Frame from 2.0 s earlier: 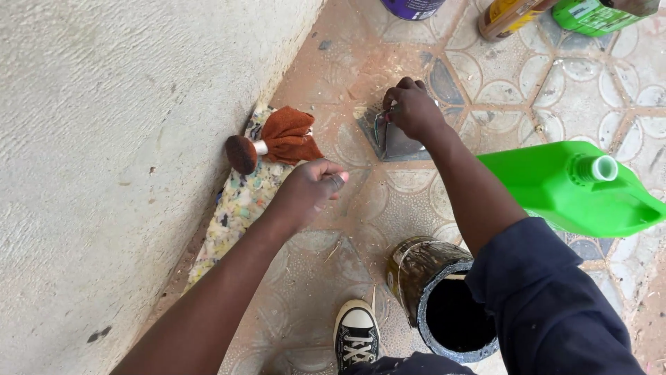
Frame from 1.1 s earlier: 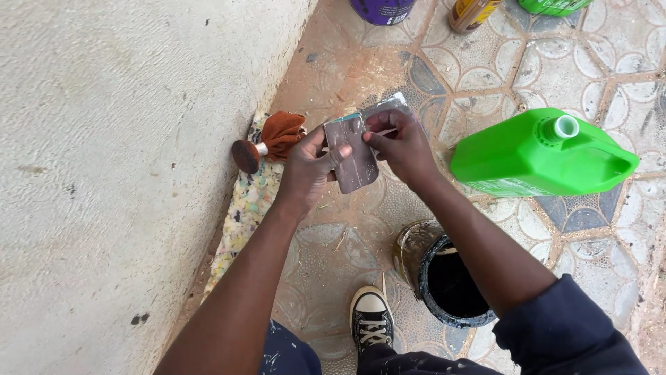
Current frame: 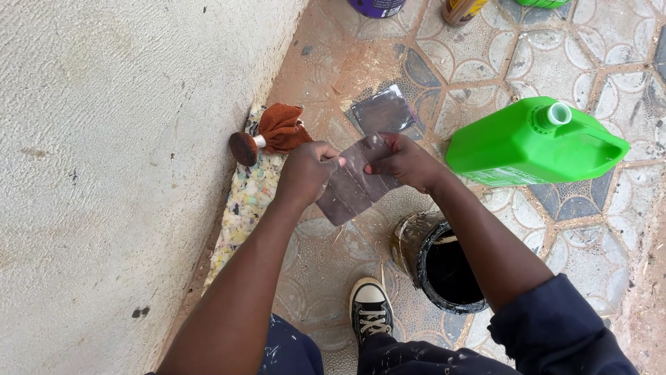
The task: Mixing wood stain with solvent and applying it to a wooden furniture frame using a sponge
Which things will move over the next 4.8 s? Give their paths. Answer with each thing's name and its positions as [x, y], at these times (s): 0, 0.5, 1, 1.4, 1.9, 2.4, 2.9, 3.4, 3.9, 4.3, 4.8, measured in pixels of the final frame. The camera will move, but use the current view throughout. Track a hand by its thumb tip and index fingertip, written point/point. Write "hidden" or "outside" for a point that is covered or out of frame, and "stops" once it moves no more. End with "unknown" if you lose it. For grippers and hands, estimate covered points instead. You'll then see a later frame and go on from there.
brown sandpaper sheet: [356, 180] [341, 174] [358, 147] [358, 147] [358, 147] [368, 149] outside outside outside outside outside
left hand: [343, 165]/[343, 163] [320, 167]/[318, 155] [318, 174]/[309, 160] [342, 184]/[343, 182] [355, 195]/[354, 185] [348, 189]/[340, 173] outside outside outside outside unknown
right hand: [360, 172]/[360, 158] [359, 174]/[364, 173] [382, 150]/[401, 134] [397, 149]/[397, 147] [381, 148]/[386, 150] [387, 142]/[391, 145] outside outside outside outside unknown

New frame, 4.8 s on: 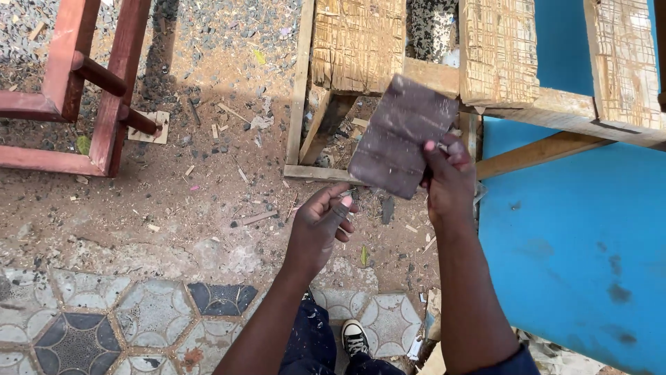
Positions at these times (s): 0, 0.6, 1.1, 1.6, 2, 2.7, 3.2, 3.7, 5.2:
brown sandpaper sheet: [403, 136] [368, 60] [364, 48] [368, 60] hidden hidden hidden hidden hidden
left hand: [349, 204]/[347, 191] [295, 165]/[292, 147] [341, 147]/[324, 108] [287, 287]/[286, 264] outside outside outside outside outside
right hand: [427, 144]/[429, 139] [391, 31]/[411, 43] [381, 60]/[399, 28] [343, 245]/[353, 227] outside outside outside outside outside

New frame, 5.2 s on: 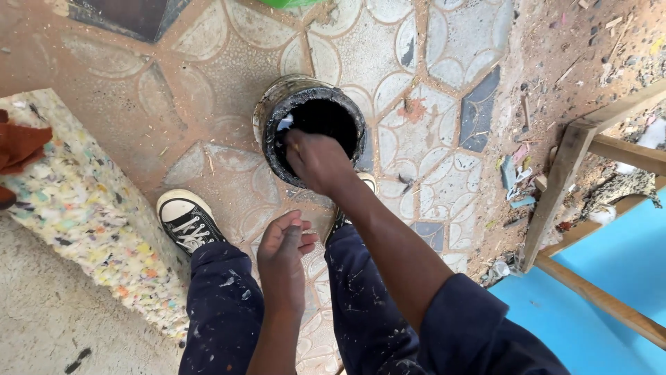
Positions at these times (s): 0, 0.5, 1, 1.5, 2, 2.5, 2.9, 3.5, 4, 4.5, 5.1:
wooden stirring stick: hidden hidden hidden [291, 134] [293, 147] [292, 144] [291, 142] [320, 137] [298, 144] [317, 171] [344, 206]
left hand: [293, 223]/[300, 213] [282, 218]/[289, 208] [286, 218]/[291, 209] [289, 215]/[293, 207] [288, 213]/[293, 205] [286, 213]/[291, 205] [287, 213]/[292, 206] [292, 213]/[295, 205] [279, 203]/[290, 192] [276, 202]/[289, 191] [272, 206]/[287, 193]
right hand: [290, 150]/[293, 141] [317, 137]/[315, 121] [313, 135]/[308, 130] [305, 144]/[302, 150] [314, 148]/[307, 145] [324, 134]/[319, 130] [305, 146]/[299, 141] [326, 155]/[324, 142] [306, 154]/[306, 143] [330, 208]/[324, 184] [379, 256]/[365, 231]

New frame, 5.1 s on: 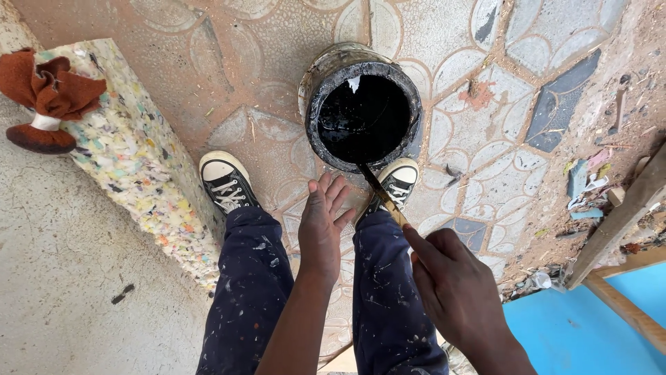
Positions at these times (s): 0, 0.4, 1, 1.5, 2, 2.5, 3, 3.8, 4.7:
wooden stirring stick: [386, 198] [375, 147] [408, 183] [425, 186] [386, 159] [422, 145] [411, 138] [424, 165] [303, 192]
open can of dark stain: [361, 107] [361, 107] [361, 107] [361, 107] [361, 104] [373, 70] [373, 82] [354, 84] [354, 84]
left hand: [310, 187]/[328, 172] [324, 184]/[337, 171] [332, 188]/[340, 170] [327, 187]/[335, 170] [315, 181]/[326, 167] [330, 153]/[341, 136] [329, 142]/[341, 141] [312, 155]/[308, 148] [157, 163]/[160, 159]
right hand: [416, 259]/[405, 229] [406, 176]/[404, 165] [450, 216]/[444, 206] [472, 230]/[463, 211] [426, 199]/[420, 183] [472, 195]/[469, 184] [458, 174]/[451, 176] [462, 209]/[455, 189] [317, 197]/[307, 189]

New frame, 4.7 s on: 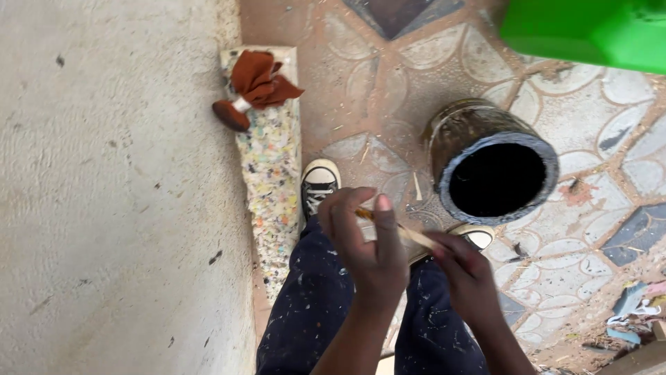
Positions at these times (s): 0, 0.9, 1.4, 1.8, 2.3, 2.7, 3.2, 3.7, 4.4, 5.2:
wooden stirring stick: [408, 233] [274, 186] [253, 204] [281, 185] [266, 180] stops
rust-brown cloth applicator pad: [252, 92] [252, 92] [252, 92] [252, 92] [252, 92] [257, 80] [299, 134] [391, 180] [495, 238] [532, 119]
left hand: [379, 199]/[373, 193] [329, 180]/[329, 171] [335, 176]/[340, 168] [350, 183]/[357, 176] [331, 176]/[339, 169] [288, 168]/[296, 160] [288, 169]/[271, 155] [382, 190]/[369, 169] [522, 292]/[492, 193] outside/[654, 13]
right hand: [436, 249]/[426, 237] [314, 192]/[309, 189] [274, 191]/[270, 192] [253, 213]/[257, 213] [239, 170]/[242, 181] [236, 134]/[223, 90] [307, 132]/[299, 100] [403, 154]/[387, 167] [514, 227]/[505, 224] outside

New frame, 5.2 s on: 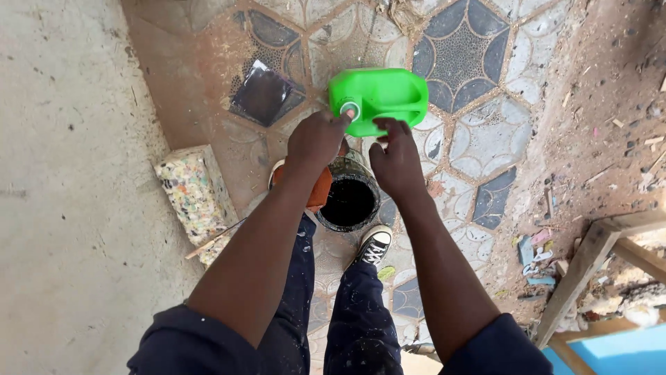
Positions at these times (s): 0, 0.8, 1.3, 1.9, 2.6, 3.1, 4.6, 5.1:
rust-brown cloth applicator pad: [312, 183] [308, 182] [318, 164] [333, 133] [297, 156] [335, 95] [253, 112] [261, 132]
green plastic jug: [379, 100] [379, 100] [379, 100] [373, 116] [405, 125] [370, 99] [345, 80] [345, 80]
white jug cap: [350, 110] [335, 120] [397, 97] [367, 108] [319, 127] [363, 95] hidden [327, 73]
left hand: [346, 112]/[341, 130] [331, 126]/[336, 139] [328, 153]/[312, 126] [339, 125]/[333, 101] [310, 139]/[308, 119] [332, 113]/[336, 82] [264, 123]/[261, 90] [269, 143]/[269, 107]
right hand: [372, 147]/[373, 126] [342, 123]/[342, 117] [402, 102]/[388, 93] [369, 105]/[370, 114] [327, 131]/[337, 122] [364, 88]/[363, 102] [306, 70]/[314, 51] [287, 118]/[291, 117]

